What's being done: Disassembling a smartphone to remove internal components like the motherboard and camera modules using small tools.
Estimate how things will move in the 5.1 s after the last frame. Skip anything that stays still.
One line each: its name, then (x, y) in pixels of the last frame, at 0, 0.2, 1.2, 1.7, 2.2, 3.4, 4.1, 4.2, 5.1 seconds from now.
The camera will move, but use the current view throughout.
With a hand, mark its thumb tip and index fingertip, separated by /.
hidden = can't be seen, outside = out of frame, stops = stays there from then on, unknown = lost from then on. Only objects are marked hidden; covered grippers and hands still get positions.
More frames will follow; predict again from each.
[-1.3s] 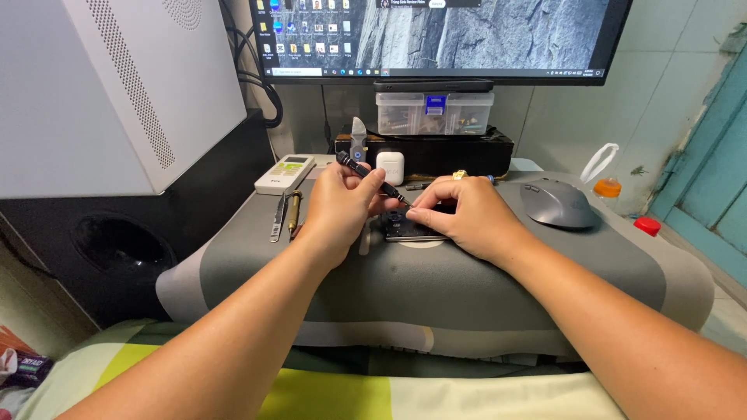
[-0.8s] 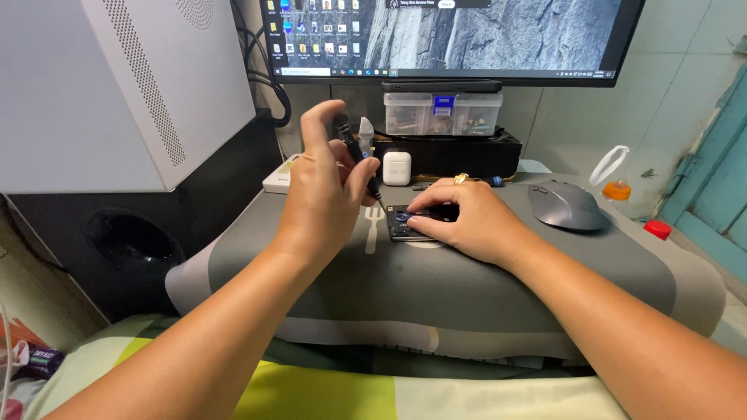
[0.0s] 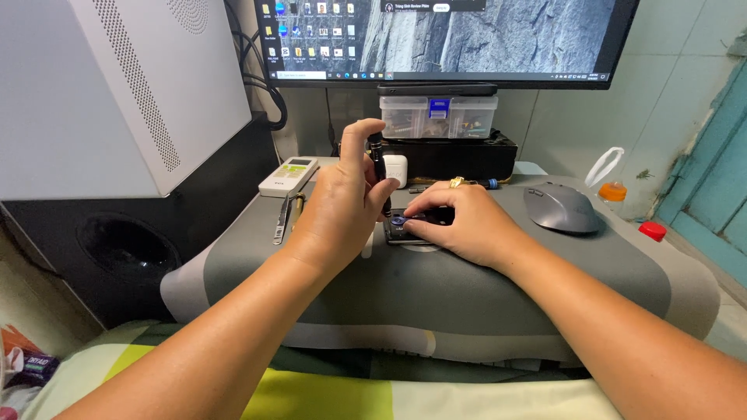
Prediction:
black precision screwdriver: (379, 173) (383, 171) (388, 171) (388, 173) (390, 170) (371, 139) (410, 187) stops
gold precision screwdriver: (299, 208) (299, 208) (299, 208) (299, 208) (299, 208) (299, 208) (299, 208) (299, 208) (290, 159)
left hand: (388, 184)/(378, 129) (392, 184)/(385, 128) (388, 156)/(393, 128) (379, 165)/(395, 127) (395, 167)/(399, 128) (386, 150)/(383, 139) (274, 200)/(273, 200) (281, 208)/(277, 212) (289, 155)/(300, 167)

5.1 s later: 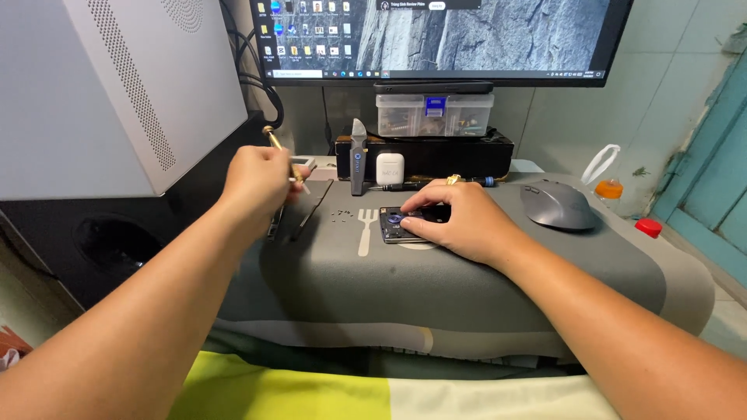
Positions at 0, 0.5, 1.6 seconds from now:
gold precision screwdriver: (286, 159) (323, 170) (337, 168)
opened smartphone: (420, 224) (420, 224) (439, 233)
left hand: (286, 154)/(297, 166) (336, 179)/(322, 166) (342, 166)/(338, 162)
right hand: (407, 224)/(403, 214) (406, 225)/(402, 215) (398, 216)/(437, 207)

